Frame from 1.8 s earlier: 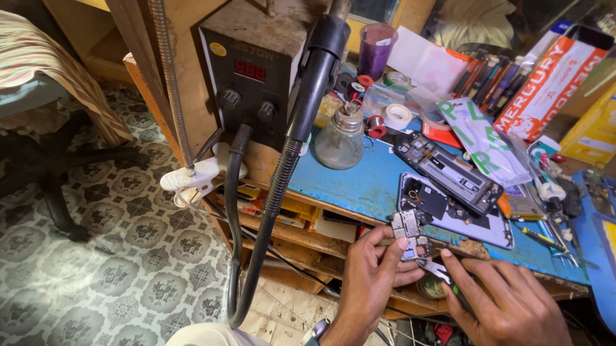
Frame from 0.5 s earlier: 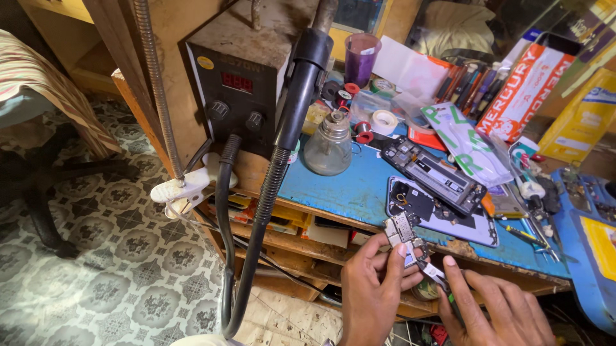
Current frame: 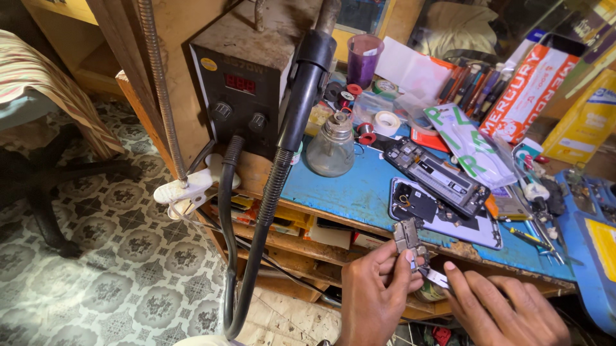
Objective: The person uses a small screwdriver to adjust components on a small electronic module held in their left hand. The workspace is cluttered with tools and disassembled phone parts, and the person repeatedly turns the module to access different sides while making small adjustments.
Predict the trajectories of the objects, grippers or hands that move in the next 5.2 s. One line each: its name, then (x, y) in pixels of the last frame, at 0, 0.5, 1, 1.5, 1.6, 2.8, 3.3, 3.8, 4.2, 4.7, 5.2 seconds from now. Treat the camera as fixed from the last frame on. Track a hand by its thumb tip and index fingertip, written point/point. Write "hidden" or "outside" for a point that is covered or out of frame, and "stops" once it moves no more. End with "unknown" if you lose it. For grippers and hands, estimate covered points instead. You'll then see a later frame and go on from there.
small phone circuit board: (410, 245) (421, 249) (409, 238) (405, 258) (404, 259) (403, 267) (395, 266) (406, 272) (401, 260) (407, 265) (408, 266)
small cutting pliers with black and green handles: (449, 287) (465, 303) (563, 308) (451, 302) (451, 302) (451, 293) (444, 289) (454, 296) (463, 299) stops
left hand: (409, 253)/(416, 243) (417, 256)/(423, 240) (404, 246)/(407, 233) (422, 266)/(420, 248) (423, 266)/(418, 250) (423, 269)/(426, 254) (416, 267)/(414, 253) (426, 273)/(430, 262) (422, 263)/(426, 247) (426, 265)/(434, 252) (427, 267)/(434, 252)
right hand: (456, 291)/(453, 264) (459, 302)/(458, 278) (520, 294)/(528, 268) (444, 303)/(454, 273) (443, 300)/(454, 270) (448, 291)/(457, 261) (447, 287)/(450, 261) (454, 284)/(462, 267) (455, 298)/(463, 265) stops

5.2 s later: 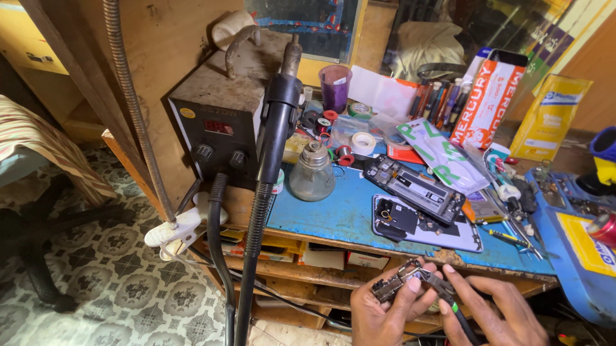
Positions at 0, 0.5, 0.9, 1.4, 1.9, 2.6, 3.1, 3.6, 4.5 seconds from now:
small phone circuit board: (398, 280) (398, 283) (397, 283) (396, 285) (388, 270) (395, 272) (395, 275) (399, 281) (395, 271)
small cutting pliers with black and green handles: (452, 304) (452, 303) (451, 305) (449, 305) (456, 301) (464, 304) (455, 301) (451, 304) (467, 306)
left hand: (414, 279)/(421, 263) (415, 281)/(421, 267) (411, 279)/(418, 273) (410, 281)/(416, 276) (403, 269)/(406, 262) (410, 272)/(416, 258) (412, 275)/(417, 259) (414, 279)/(420, 258) (410, 276)/(414, 268)
right hand: (447, 302)/(452, 270) (450, 301)/(451, 269) (448, 299)/(450, 275) (446, 299)/(450, 280) (454, 301)/(456, 272) (453, 305)/(452, 273) (448, 298)/(450, 267) (445, 300)/(448, 269) (462, 303)/(461, 270)

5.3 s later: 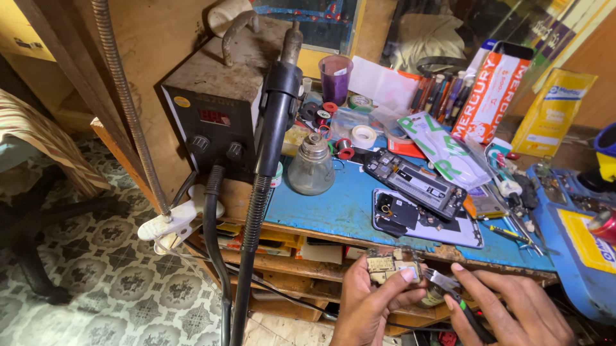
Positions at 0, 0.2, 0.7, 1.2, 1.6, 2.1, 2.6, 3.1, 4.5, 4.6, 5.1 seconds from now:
small phone circuit board: (393, 266) (396, 262) (398, 251) (401, 254) (400, 253) (400, 253) (400, 253) (402, 255) (390, 248) (393, 250) (387, 261)
small cutting pliers with black and green handles: (460, 301) (464, 303) (456, 307) (453, 307) (452, 306) (451, 306) (452, 307) (454, 308) (449, 304) stops
left hand: (409, 271)/(403, 253) (410, 274)/(403, 254) (398, 261)/(407, 254) (401, 265)/(409, 258) (400, 264)/(408, 256) (400, 265)/(407, 255) (400, 265)/(409, 256) (403, 267)/(410, 260) (393, 260)/(396, 248) (394, 259)/(399, 249) (401, 263)/(397, 244)
right hand: (457, 298)/(461, 268) (461, 298)/(463, 268) (452, 305)/(451, 272) (451, 304)/(448, 271) (450, 303)/(446, 271) (450, 304)/(445, 272) (451, 304)/(445, 272) (452, 304)/(446, 273) (447, 304)/(452, 268) stops

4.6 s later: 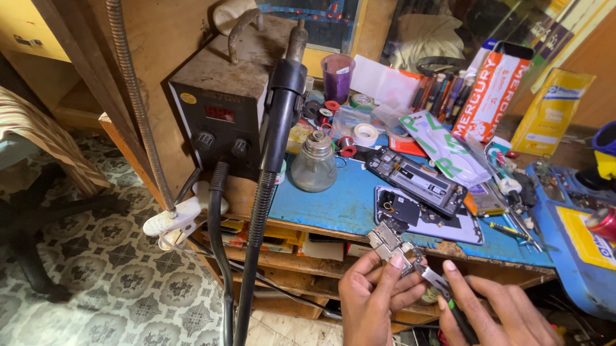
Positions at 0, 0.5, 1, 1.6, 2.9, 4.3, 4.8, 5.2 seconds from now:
small phone circuit board: (395, 247) (389, 258) (393, 255) (394, 255) (401, 256) (383, 256) (374, 266) (375, 269)
small cutting pliers with black and green handles: (449, 301) (448, 301) (461, 301) (459, 300) (465, 301) (460, 298) (436, 287) (420, 289)
left hand: (396, 256)/(401, 246) (403, 260)/(399, 241) (405, 260)/(408, 250) (404, 260)/(408, 257) (410, 268)/(413, 259) (399, 261)/(396, 247) (387, 263)/(383, 254) (389, 264)/(387, 254)
right hand: (446, 303)/(450, 265) (443, 303)/(450, 267) (457, 298)/(462, 265) (459, 299)/(458, 264) (465, 303)/(458, 265) (452, 305)/(456, 274) (432, 288)/(434, 253) (424, 296)/(420, 258)

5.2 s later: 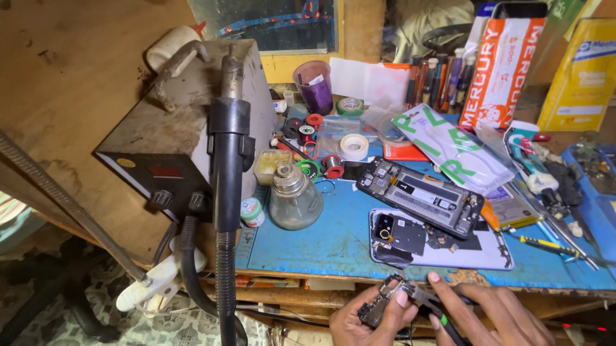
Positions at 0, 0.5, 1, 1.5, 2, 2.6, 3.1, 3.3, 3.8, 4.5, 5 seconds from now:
small cutting pliers with black and green handles: (441, 317) (442, 312) (445, 313) (441, 315) (443, 317) (444, 318) (438, 317) (439, 317) (434, 316) (434, 314) (462, 313)
right hand: (447, 324)/(438, 280) (450, 321)/(439, 278) (454, 317)/(445, 279) (444, 318)/(442, 289) (442, 318)/(442, 287) (439, 319)/(443, 280) (436, 316)/(437, 278) (440, 317)/(438, 278) (436, 318)/(434, 288) (436, 314)/(438, 292) (454, 321)/(457, 275)

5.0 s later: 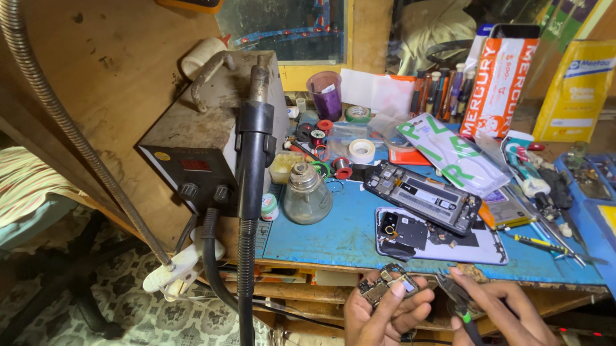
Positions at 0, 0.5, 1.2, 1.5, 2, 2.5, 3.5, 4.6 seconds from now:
small phone circuit board: (387, 286) (385, 291) (394, 293) (396, 295) (396, 298) (399, 302) (399, 292) (399, 291)
small cutting pliers with black and green handles: (464, 311) (438, 316) (439, 315) (445, 315) (441, 315) (439, 317) (471, 308) (449, 316)
left hand: (397, 285)/(399, 272) (401, 289)/(400, 271) (407, 290)/(407, 267) (411, 293)/(411, 276) (407, 291)/(408, 277) (406, 293)/(406, 282) (400, 285)/(405, 267) (406, 291)/(401, 269)
right hand: (457, 320)/(458, 274) (434, 316)/(441, 282) (437, 316)/(441, 283) (447, 319)/(443, 287) (445, 318)/(442, 289) (434, 318)/(442, 296) (463, 315)/(463, 278) (441, 321)/(446, 283)

